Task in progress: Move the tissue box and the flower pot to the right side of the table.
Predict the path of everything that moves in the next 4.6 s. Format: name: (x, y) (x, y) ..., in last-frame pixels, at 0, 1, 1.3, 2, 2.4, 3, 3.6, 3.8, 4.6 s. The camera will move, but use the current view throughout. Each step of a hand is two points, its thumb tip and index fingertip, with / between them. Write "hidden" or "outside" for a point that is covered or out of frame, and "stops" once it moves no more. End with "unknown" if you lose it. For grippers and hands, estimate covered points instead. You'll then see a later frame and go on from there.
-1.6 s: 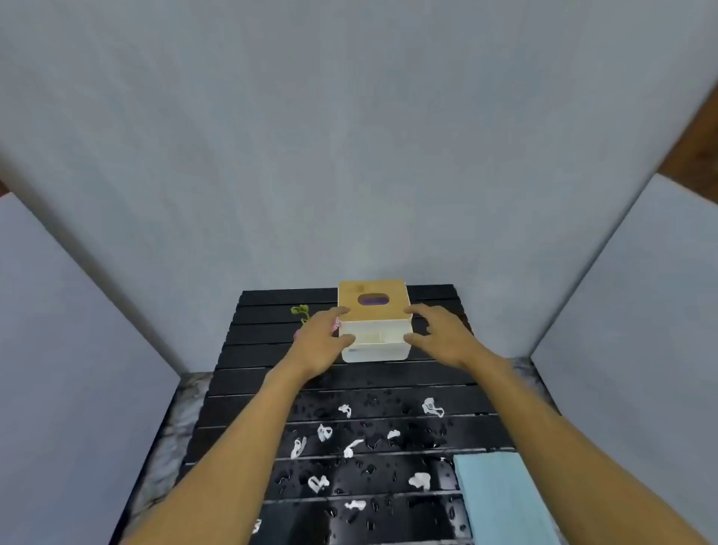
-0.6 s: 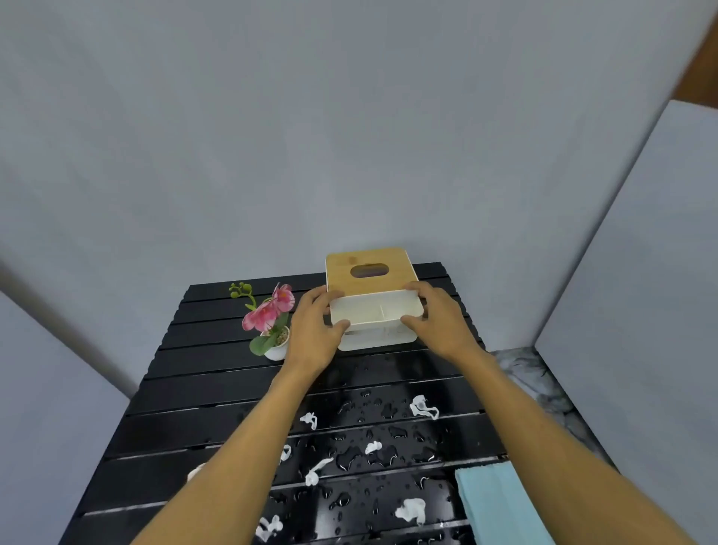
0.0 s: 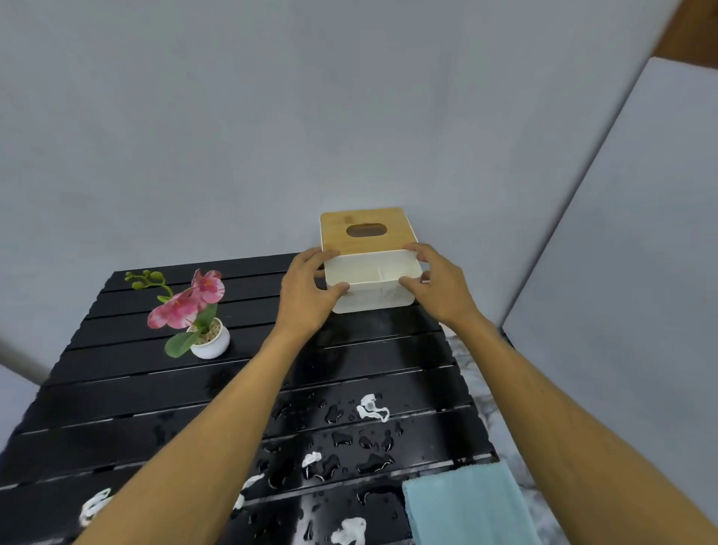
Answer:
pink orchid in white pot: (195, 318) (195, 318) (195, 318) (195, 318) (199, 316) (272, 279) (295, 248) (293, 241) (292, 230)
left hand: (348, 284)/(338, 252) (338, 291)/(323, 256) (293, 348)/(288, 320) (169, 377)/(164, 347) (174, 369)/(170, 344) (236, 319)/(233, 300) (237, 308)/(236, 291) stops
right hand: (402, 276)/(406, 245) (411, 278)/(428, 248) (361, 324)/(373, 301) (191, 359)/(208, 329) (189, 344)/(205, 322) (263, 305)/(280, 289) (292, 268)/(301, 259) (288, 260)/(302, 253) (292, 261)/(303, 245)

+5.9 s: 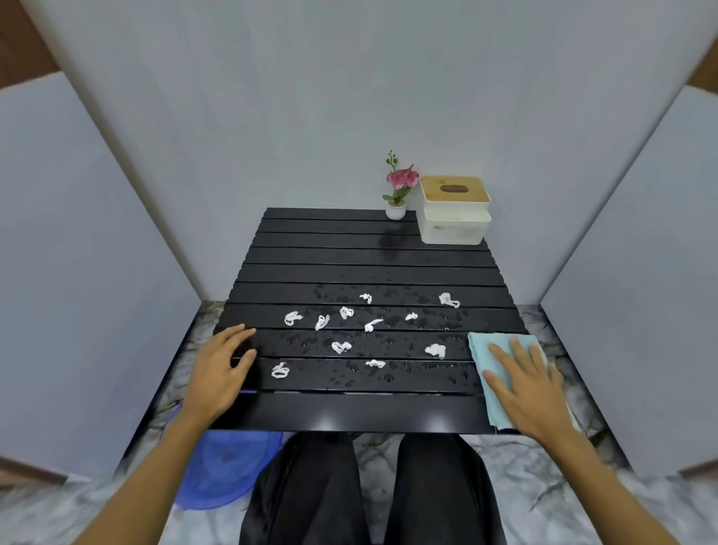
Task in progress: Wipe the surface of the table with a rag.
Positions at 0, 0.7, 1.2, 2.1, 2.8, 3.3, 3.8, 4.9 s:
light blue rag: (510, 374) (505, 377) (436, 371) (495, 329) (498, 328) (453, 310) (375, 318) (483, 295)
white paper scrap: (347, 312) (347, 312) (347, 312) (347, 312) (347, 312) (347, 312) (341, 314) (328, 321)
white paper scrap: (372, 325) (372, 325) (372, 325) (372, 325) (372, 325) (372, 325) (357, 327) hidden
white paper scrap: (449, 300) (449, 300) (449, 300) (449, 300) (449, 300) (419, 295) hidden hidden
white paper scrap: (435, 351) (435, 351) (392, 354) (357, 358) stops
left hand: (251, 353)/(253, 332) (249, 364)/(249, 345) (249, 363)/(250, 344) (254, 336)/(255, 316) (261, 328)/(260, 312) (263, 327)/(261, 312) (262, 328)/(262, 312) (281, 291)/(278, 278)
right hand: (489, 370)/(494, 345) (474, 367)/(484, 339) (409, 361)/(418, 334) (497, 315)/(508, 293) (479, 313)/(487, 300) (433, 301)/(436, 288) (361, 311)/(355, 296) (468, 283)/(476, 270)

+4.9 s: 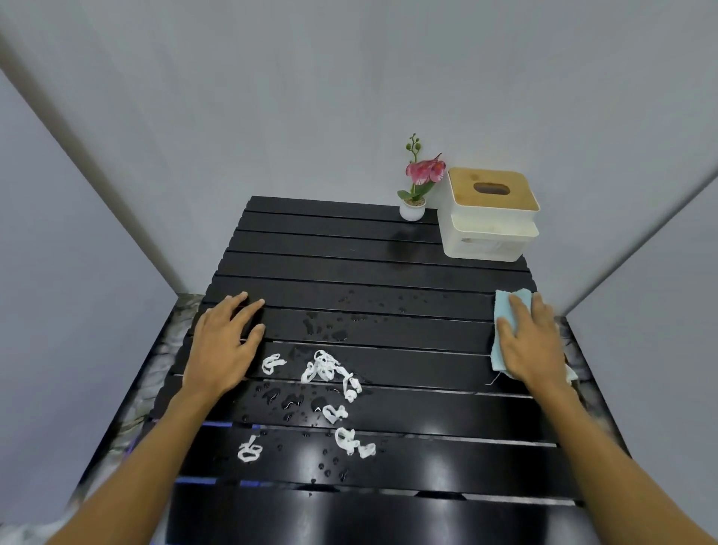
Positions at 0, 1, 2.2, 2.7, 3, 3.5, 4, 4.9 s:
light blue rag: (518, 331) (393, 302) (475, 430) (463, 434) (422, 435) (356, 431) (299, 443) (402, 338)
white paper scrap: (347, 439) (347, 439) (347, 439) (347, 439) (347, 439) (326, 448) hidden hidden
left hand: (259, 323)/(258, 301) (260, 324)/(261, 300) (206, 435)/(215, 396) (206, 437)/(213, 397) (208, 437)/(215, 396) (206, 436)/(214, 396) (204, 438)/(214, 398) (225, 378)/(228, 345)
right hand: (504, 320)/(514, 300) (374, 293)/(373, 269) (450, 428)/(447, 381) (451, 440)/(446, 393) (402, 440)/(404, 391) (334, 435)/(339, 389) (276, 456)/(302, 385) (382, 334)/(390, 304)

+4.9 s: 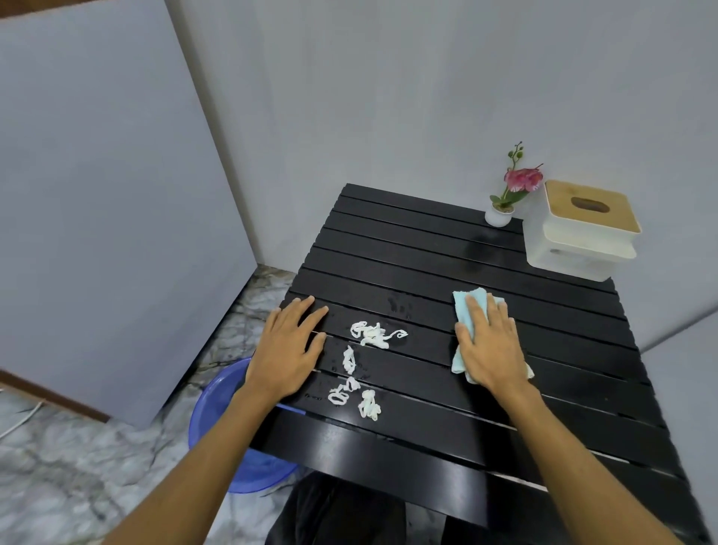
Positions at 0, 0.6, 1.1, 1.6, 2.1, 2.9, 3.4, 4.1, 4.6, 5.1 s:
light blue rag: (480, 331) (415, 304) (370, 343) (442, 412) (434, 410) (386, 335) (350, 310) (315, 355) (412, 425) (381, 411)
left hand: (321, 331)/(323, 306) (322, 331)/(323, 305) (318, 335)/(316, 306) (287, 386)/(288, 351) (287, 388)/(290, 355) (288, 387)/(290, 351) (288, 384)/(290, 351) (269, 382)/(270, 353) (276, 388)/(278, 358) (275, 390)/(279, 357)
right hand: (462, 323)/(471, 298) (404, 304)/(397, 277) (361, 343)/(345, 319) (427, 399)/(431, 360) (409, 434)/(421, 372) (375, 337)/(377, 303) (343, 319)/(333, 289) (317, 351)/(298, 328) (404, 437)/(399, 388) (364, 418)/(370, 371)

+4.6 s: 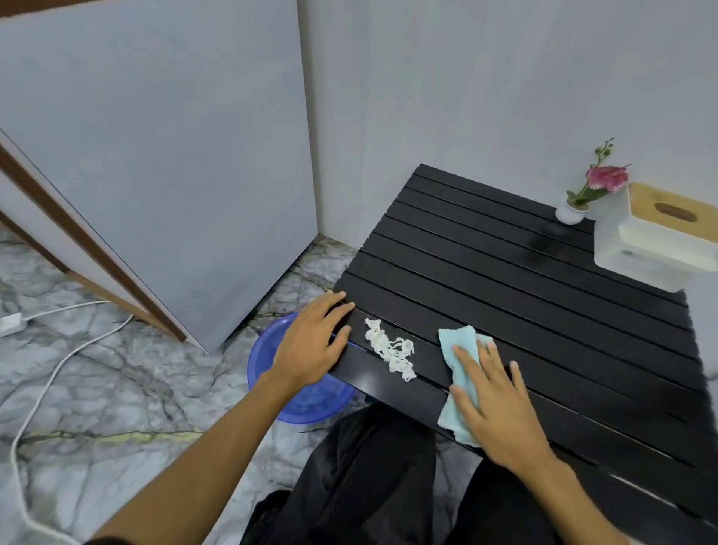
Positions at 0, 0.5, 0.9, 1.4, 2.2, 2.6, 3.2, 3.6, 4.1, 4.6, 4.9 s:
light blue rag: (464, 378) (437, 360) (396, 336) (326, 302) (391, 290) (321, 322) (352, 288) (404, 299) (310, 336) (426, 260) (448, 281)
left hand: (346, 325)/(349, 303) (347, 326)/(350, 301) (323, 317)/(334, 295) (264, 300)/(272, 281) (256, 304)/(265, 288) (248, 307)/(257, 291) (246, 300)/(252, 284) (282, 278)/(292, 260) (254, 282)/(262, 267) (300, 273)/(310, 256) (365, 298)/(371, 272)
right hand: (456, 385)/(456, 345) (422, 363)/(431, 326) (384, 339)/(394, 305) (312, 304)/(320, 277) (384, 296)/(386, 273) (304, 315)/(302, 321) (372, 275)/(355, 265) (409, 303)/(395, 285) (309, 330)/(298, 331) (444, 252)/(427, 240) (443, 294)/(444, 269)

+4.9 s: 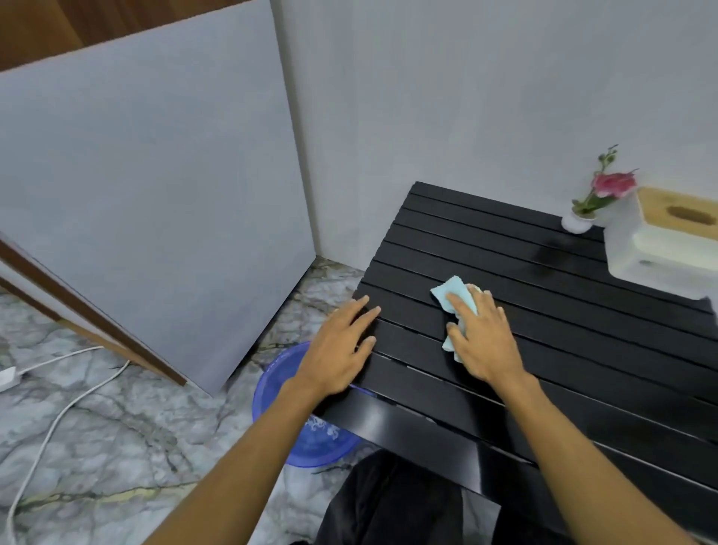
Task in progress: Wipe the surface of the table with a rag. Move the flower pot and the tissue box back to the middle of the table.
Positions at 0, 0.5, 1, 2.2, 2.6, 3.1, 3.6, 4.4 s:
pink orchid in white pot: (593, 199) (593, 199) (593, 199) (593, 199) (593, 199) (593, 199) (593, 199) (568, 218)
light blue rag: (459, 311) (441, 335) (476, 399) outside outside stops
left hand: (372, 336)/(376, 307) (375, 339)/(376, 311) (402, 361)/(404, 332) (406, 367)/(407, 341) (422, 339)/(424, 314) (492, 266)/(491, 246) stops
right hand: (454, 324)/(452, 297) (427, 352)/(429, 317) (459, 416)/(463, 373) outside (698, 439)/(705, 413) (604, 282)/(607, 273) (572, 225)/(591, 218) (552, 234)/(566, 230)

